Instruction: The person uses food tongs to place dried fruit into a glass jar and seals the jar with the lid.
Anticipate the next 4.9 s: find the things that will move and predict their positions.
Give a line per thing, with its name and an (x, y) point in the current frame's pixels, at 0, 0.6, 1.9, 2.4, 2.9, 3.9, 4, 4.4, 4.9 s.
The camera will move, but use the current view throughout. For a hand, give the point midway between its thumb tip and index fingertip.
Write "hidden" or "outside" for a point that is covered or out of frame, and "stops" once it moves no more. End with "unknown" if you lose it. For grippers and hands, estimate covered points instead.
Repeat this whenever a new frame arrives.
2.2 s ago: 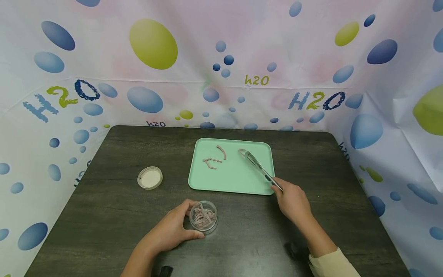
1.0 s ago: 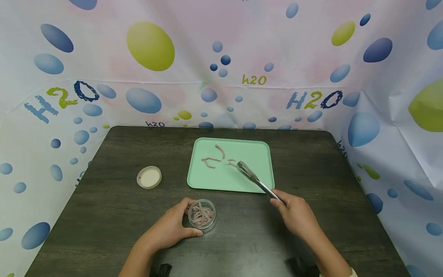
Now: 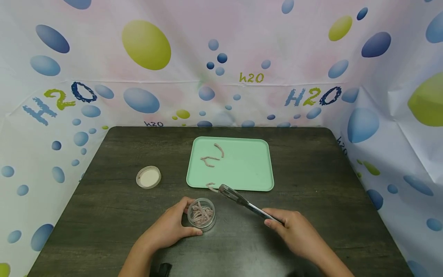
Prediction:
metal food tongs: (252, 207) (247, 223) (253, 198) (257, 183) (255, 172) (243, 167) (242, 168) (238, 165) (240, 164)
pink dried fruit strip: (210, 186) (201, 205) hidden hidden hidden hidden hidden hidden hidden
right hand: (261, 219) (258, 233) (260, 213) (262, 194) (262, 184) (248, 176) (246, 176) (244, 176) (248, 174)

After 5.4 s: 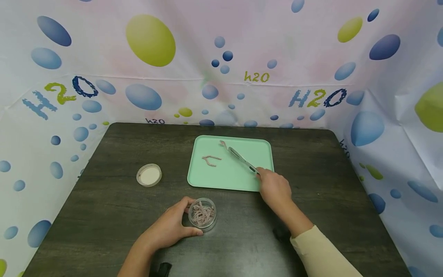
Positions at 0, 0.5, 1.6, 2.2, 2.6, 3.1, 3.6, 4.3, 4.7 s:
metal food tongs: (247, 163) (250, 165) (252, 175) (251, 182) (248, 188) (248, 195) (249, 211) (246, 228) (245, 228)
pink dried fruit strip: (224, 145) (226, 145) (225, 151) (221, 158) (217, 165) (214, 171) (210, 188) (204, 207) (203, 209)
right hand: (255, 175) (259, 178) (261, 187) (261, 194) (260, 200) (261, 208) (261, 222) (259, 238) (260, 238)

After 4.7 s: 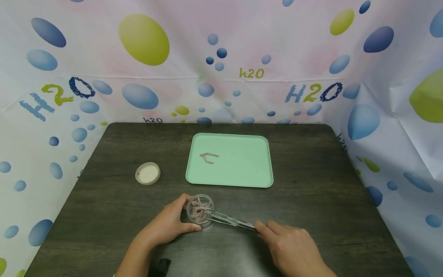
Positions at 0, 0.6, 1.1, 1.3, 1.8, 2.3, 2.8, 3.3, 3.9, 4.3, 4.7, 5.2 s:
metal food tongs: (241, 223) (239, 221) (236, 213) (238, 206) (239, 189) (238, 178) (234, 173) (230, 170) (230, 169) (231, 170) (233, 171) (230, 179)
right hand: (256, 232) (253, 231) (249, 221) (252, 215) (251, 198) (249, 187) (243, 180) (239, 178) (239, 177) (241, 179) (243, 180) (243, 190)

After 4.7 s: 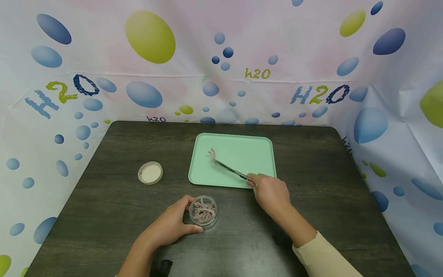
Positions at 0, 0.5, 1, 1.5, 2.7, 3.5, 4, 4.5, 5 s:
metal food tongs: (237, 172) (234, 180) (238, 200) (238, 216) (242, 217) (245, 186) (239, 174) (236, 170) (230, 170)
pink dried fruit strip: (211, 156) (206, 162) (205, 180) (203, 196) hidden hidden hidden hidden hidden
right hand: (247, 182) (247, 193) (250, 210) (253, 229) (254, 228) (253, 199) (247, 186) (243, 182) (236, 181)

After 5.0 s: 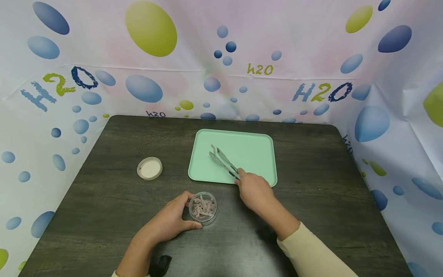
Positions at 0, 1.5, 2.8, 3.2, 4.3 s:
metal food tongs: (230, 167) (237, 170) (241, 211) (237, 220) (254, 204)
pink dried fruit strip: (215, 150) (215, 154) (205, 191) (201, 200) hidden
right hand: (236, 178) (247, 184) (255, 224) (254, 232) (261, 217)

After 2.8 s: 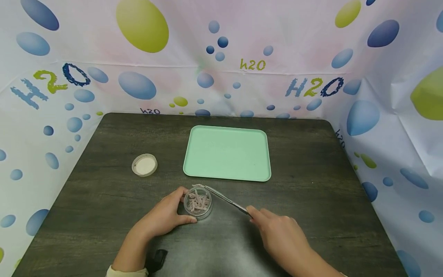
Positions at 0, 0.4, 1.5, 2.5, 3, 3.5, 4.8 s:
metal food tongs: (235, 204) (231, 213) (247, 197) (306, 187) (308, 193) (308, 195) (308, 200)
pink dried fruit strip: (199, 185) (195, 194) hidden hidden hidden hidden hidden
right hand: (248, 217) (247, 225) (254, 210) (308, 195) (313, 199) (311, 201) (259, 187)

